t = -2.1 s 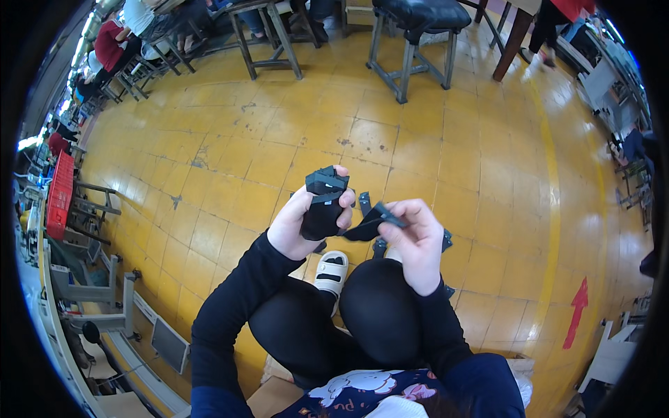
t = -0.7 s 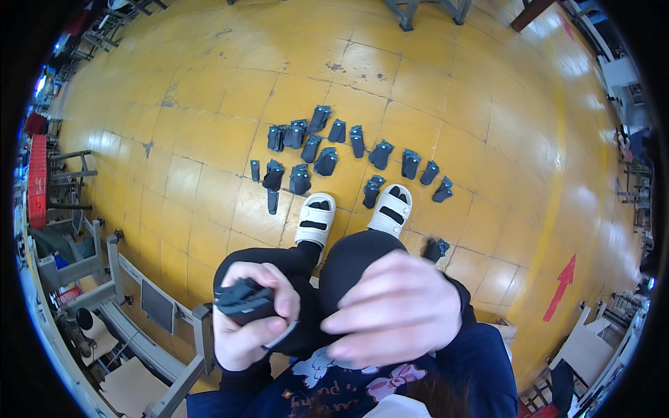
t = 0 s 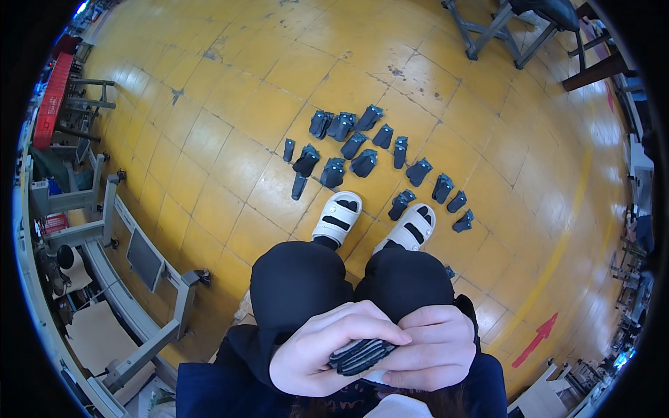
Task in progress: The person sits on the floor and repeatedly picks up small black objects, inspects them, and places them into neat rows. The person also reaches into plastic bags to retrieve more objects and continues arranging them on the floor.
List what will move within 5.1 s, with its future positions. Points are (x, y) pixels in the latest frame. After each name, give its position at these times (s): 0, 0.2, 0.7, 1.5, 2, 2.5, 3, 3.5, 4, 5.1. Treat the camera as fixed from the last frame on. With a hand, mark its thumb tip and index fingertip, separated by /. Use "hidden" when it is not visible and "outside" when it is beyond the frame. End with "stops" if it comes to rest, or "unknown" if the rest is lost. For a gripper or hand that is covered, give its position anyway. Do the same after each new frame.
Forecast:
stack of black fabric pieces: (361, 355) (363, 358) (363, 358) (370, 374) (370, 369) (372, 372) (354, 368) (357, 360) (401, 365) (286, 154)
black fabric piece with grey backing: hidden hidden hidden (456, 322) (432, 339) (460, 340) (375, 342) hidden hidden hidden
left hand: (381, 361)/(398, 334) (380, 359)/(397, 334) (374, 362)/(402, 333) (374, 372)/(412, 351) (374, 367)/(413, 340) (370, 369)/(409, 343) (363, 356)/(369, 338) (362, 356)/(371, 329) (371, 356)/(407, 343) (291, 165)/(293, 156)
right hand: (399, 377)/(393, 369) (401, 377)/(394, 369) (401, 380)/(394, 365) (466, 331)/(482, 316) (451, 338)/(445, 338) (490, 349)/(485, 340) (415, 355)/(405, 349) (378, 369)/(385, 354) (437, 378)/(430, 345) (398, 347)/(395, 327)

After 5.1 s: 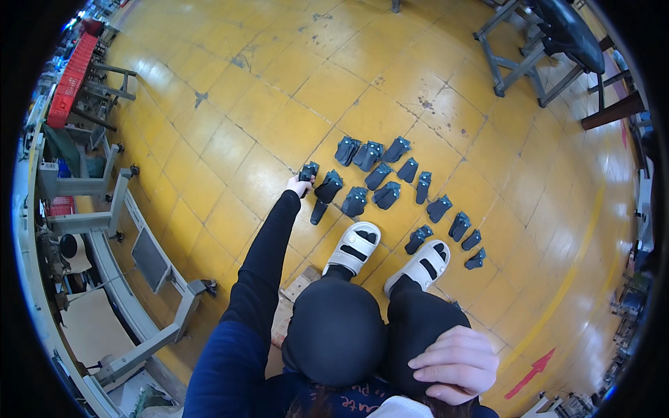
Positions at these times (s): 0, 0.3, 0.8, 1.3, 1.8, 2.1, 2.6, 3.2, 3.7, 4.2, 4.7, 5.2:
stack of black fabric pieces: (306, 176) (296, 189) (357, 209) (373, 213) (371, 206) (365, 204) (350, 198) (303, 176) (311, 179) (364, 216) (367, 222) (353, 212)
black fabric piece with green tab: hidden hidden hidden hidden (371, 215) (378, 226) (452, 267) (452, 310) hidden hidden hidden hidden
left hand: (310, 186)/(313, 177) (306, 190)/(306, 181) (347, 205)/(367, 195) (369, 212)/(384, 198) (362, 203)/(379, 188) (357, 199)/(371, 182) (346, 196)/(350, 188) (307, 175)/(305, 171) (305, 166)/(316, 166) (355, 203)/(372, 205) (364, 210)/(375, 213) (357, 208)/(362, 202)
right hand: (418, 389)/(416, 373) (434, 397)/(418, 383) (380, 216)/(375, 199) (390, 209)/(390, 196) (382, 220)/(385, 213) (385, 227)/(388, 220) (459, 268)/(461, 267) (455, 313)/(461, 310) (464, 282)/(471, 275) (400, 209)/(398, 201) (381, 219)/(384, 215) (397, 205)/(397, 201)

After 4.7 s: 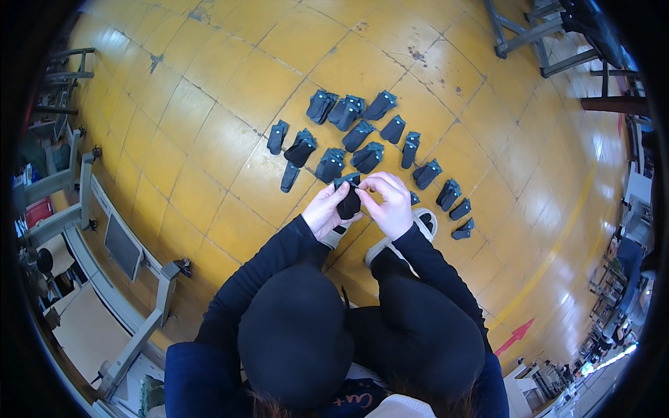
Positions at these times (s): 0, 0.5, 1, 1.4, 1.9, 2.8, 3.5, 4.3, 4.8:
stack of black fabric pieces: (347, 195) (330, 182) (300, 163) (265, 161) (287, 178) (337, 204) (338, 207) (327, 205) (314, 220)
black fabric piece with green tab: hidden (366, 182) (320, 157) hidden hidden hidden hidden hidden hidden
black fabric piece with green tab: hidden hidden hidden hidden hidden hidden hidden (349, 208) (336, 258)
left hand: (343, 181)/(356, 183) (335, 178)/(340, 170) (315, 166)/(307, 157) (276, 163)/(270, 160) (294, 186)/(278, 176) (339, 202)/(349, 195) (341, 204)/(352, 195) (338, 207)/(342, 197) (326, 244)/(340, 233)
right hand: (363, 193)/(367, 190) (382, 177)/(382, 172) (373, 184)/(370, 174) (372, 184)/(368, 179) (373, 187)/(369, 181) (356, 197)/(355, 193) (357, 197)/(358, 196) (367, 193)/(367, 195) (361, 233)/(364, 233)

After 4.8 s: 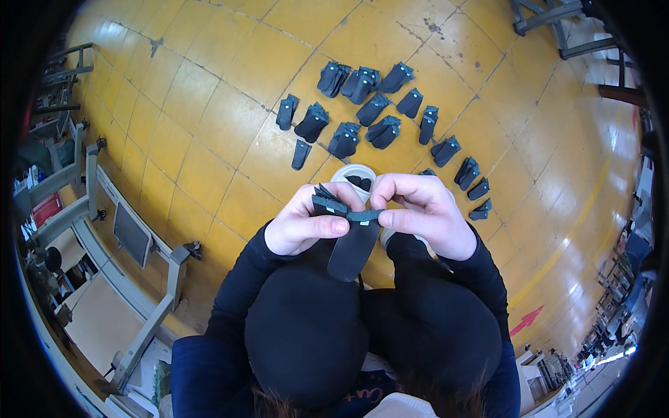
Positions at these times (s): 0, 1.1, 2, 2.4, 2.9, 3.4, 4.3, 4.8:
stack of black fabric pieces: (328, 203) (328, 203) (357, 201) (354, 208) (350, 188) (351, 186) (363, 182) (367, 187)
black fabric piece with green tab: (353, 246) (350, 246) (419, 186) (451, 215) (448, 195) (414, 182) hidden hidden
left hand: (342, 230)/(358, 217) (340, 227)/(354, 217) (356, 192)/(375, 192) (349, 211)/(365, 200) (351, 185)/(360, 177) (352, 181)/(360, 180) (364, 179)/(372, 169) (365, 178)/(374, 174)

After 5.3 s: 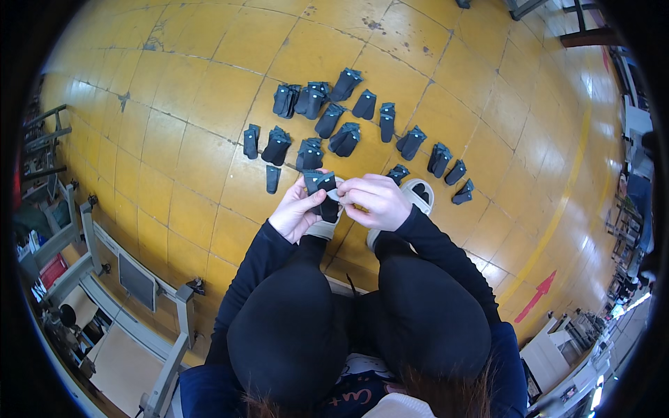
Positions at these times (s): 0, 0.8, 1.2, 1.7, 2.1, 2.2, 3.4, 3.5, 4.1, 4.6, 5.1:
black fabric piece with green tab: (333, 200) (336, 204) (348, 179) (362, 167) (396, 197) (413, 185) hidden hidden hidden hidden hidden
black fabric piece with green tab: hidden hidden hidden hidden hidden hidden (339, 200) (341, 203) (358, 211) (463, 181) (454, 175)
left hand: (323, 190)/(326, 173) (328, 191)/(335, 174) (332, 193)/(328, 170) (311, 178)/(317, 167) (311, 180)/(326, 177) (317, 182)/(328, 173) (335, 194)/(340, 185) (334, 191)/(340, 183) (336, 199)/(336, 186) (338, 200)/(338, 180) (338, 200)/(339, 180)
right hand: (349, 205)/(351, 202) (352, 191)/(351, 186) (365, 169)/(364, 164) (369, 172)/(364, 167) (401, 197)/(404, 182) (417, 188)/(425, 173) (354, 193)/(354, 181) (357, 194)/(358, 185) (360, 195)/(364, 194) (467, 175)/(471, 170) (455, 167)/(460, 160)

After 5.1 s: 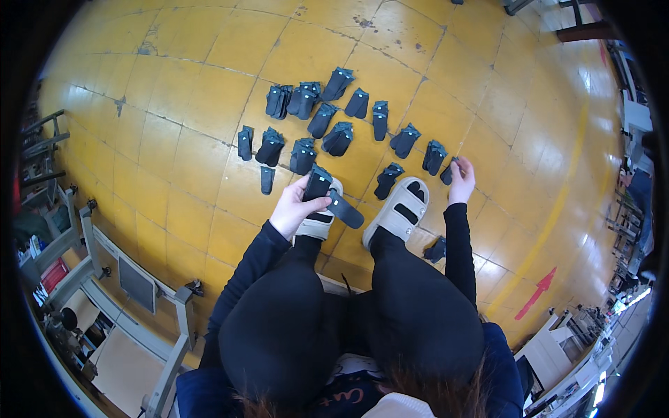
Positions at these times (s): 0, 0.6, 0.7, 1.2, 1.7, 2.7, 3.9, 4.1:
stack of black fabric pieces: (317, 187) (313, 182) (322, 185) (298, 108) (321, 160) (330, 178) (321, 185) (322, 185)
left hand: (329, 201)/(330, 180) (318, 183)/(326, 177) (325, 185)/(332, 181) (307, 111)/(302, 114) (311, 151)/(328, 153) (320, 171)/(334, 169) (331, 188)/(334, 177) (329, 181)/(332, 174)
right hand: (450, 164)/(455, 157) (344, 174)/(339, 175) (343, 166)/(337, 165) (370, 157)/(362, 154) (351, 167)/(347, 155) (346, 174)/(351, 170) (336, 186)/(327, 174) (336, 189)/(331, 178)

